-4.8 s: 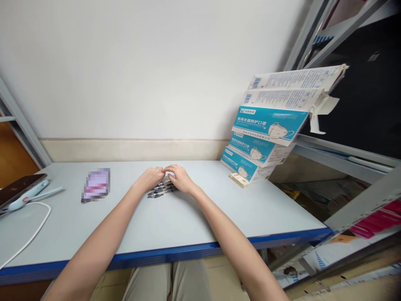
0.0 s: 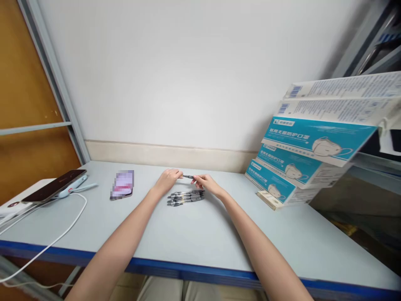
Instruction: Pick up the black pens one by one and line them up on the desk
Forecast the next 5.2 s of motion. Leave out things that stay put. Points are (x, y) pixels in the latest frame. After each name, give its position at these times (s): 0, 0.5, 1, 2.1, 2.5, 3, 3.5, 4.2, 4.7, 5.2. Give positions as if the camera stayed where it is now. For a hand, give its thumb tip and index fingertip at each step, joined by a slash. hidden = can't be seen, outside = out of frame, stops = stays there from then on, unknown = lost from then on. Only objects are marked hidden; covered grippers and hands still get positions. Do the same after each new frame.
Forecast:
left hand: (181, 177)/(180, 178) (181, 179)/(183, 182) (179, 181)/(183, 184) (181, 182)/(184, 185) (179, 181)/(182, 184) (180, 179)/(180, 183) (186, 179)/(185, 185) (184, 177)/(184, 183) stops
right hand: (194, 176)/(192, 184) (196, 178)/(194, 182) (195, 180)/(194, 178) (194, 182)/(191, 182) (197, 181)/(193, 180) (202, 177)/(198, 177) (198, 182)/(194, 176) (200, 178)/(198, 177) (201, 176)/(199, 181) (200, 177)/(199, 176)

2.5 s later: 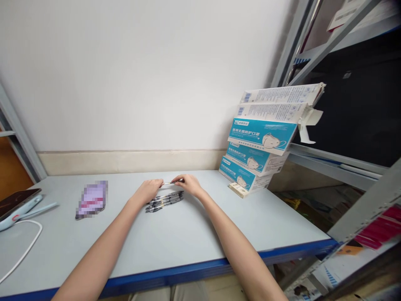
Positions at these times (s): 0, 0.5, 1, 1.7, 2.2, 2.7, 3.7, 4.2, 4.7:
left hand: (157, 187)/(160, 190) (158, 185)/(158, 189) (164, 184)/(163, 190) (161, 182)/(162, 188) (161, 184)/(161, 188) (163, 183)/(162, 186) (165, 181)/(165, 180) (165, 180)/(164, 177) (165, 180)/(166, 189)

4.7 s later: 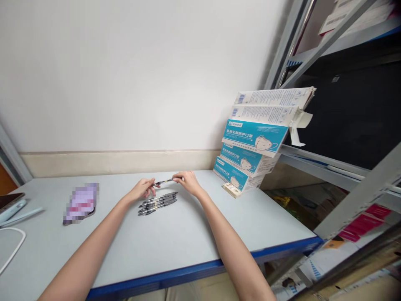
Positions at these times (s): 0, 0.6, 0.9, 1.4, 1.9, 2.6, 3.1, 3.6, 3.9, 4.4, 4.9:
black gel pen: (165, 181) (167, 183) (178, 181) (204, 175) (211, 183) (214, 188) stops
black gel pen: hidden hidden hidden (162, 196) (162, 194) (164, 181) (166, 182) (165, 179) (165, 183) stops
left hand: (159, 180)/(160, 188) (159, 184)/(157, 185) (164, 182)/(162, 179) (161, 197)/(158, 197) (159, 198)/(156, 196) (158, 180)/(155, 182) (159, 184)/(157, 189) (157, 183)/(154, 189) (159, 186)/(155, 191) stops
right hand: (174, 178)/(172, 179) (174, 179)/(175, 185) (165, 178)/(167, 179) (187, 167)/(191, 173) (201, 176)/(203, 176) (171, 177)/(169, 185) (174, 182)/(171, 181) (171, 179)/(169, 179) (171, 184)/(170, 180) (170, 184)/(169, 184) (170, 185)/(166, 183)

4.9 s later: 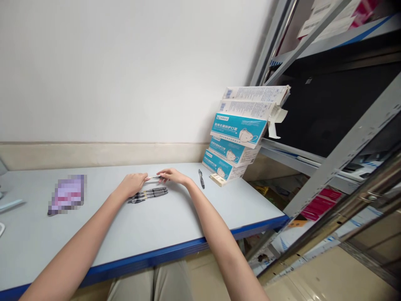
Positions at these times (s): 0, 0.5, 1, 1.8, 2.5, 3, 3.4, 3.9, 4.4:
left hand: (149, 179)/(144, 183) (147, 178)/(143, 183) (151, 180)/(146, 186) (148, 177)/(144, 183) (147, 176)/(144, 183) (147, 176)/(145, 183) (148, 176)/(144, 182) (146, 174)/(147, 175) (147, 174)/(149, 174)

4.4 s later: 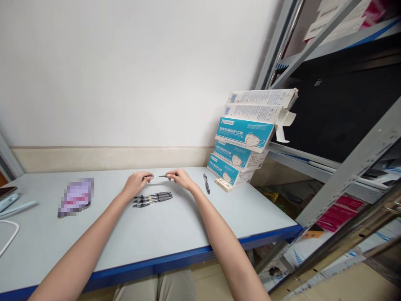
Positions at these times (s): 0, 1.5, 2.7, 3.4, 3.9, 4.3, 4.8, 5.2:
black gel pen: (159, 176) (178, 171) (209, 176) (209, 183) stops
black gel pen: hidden (153, 195) (154, 188) (161, 181) stops
left hand: (152, 176)/(154, 176) (153, 170)/(154, 167) (151, 188)/(147, 192) (156, 180)/(156, 183) (154, 177)/(148, 185) (152, 179)/(149, 186) stops
right hand: (168, 175)/(166, 178) (162, 168)/(168, 169) (205, 175)/(202, 175) (173, 169)/(170, 172) (161, 178)/(159, 178) (163, 179)/(161, 175) stops

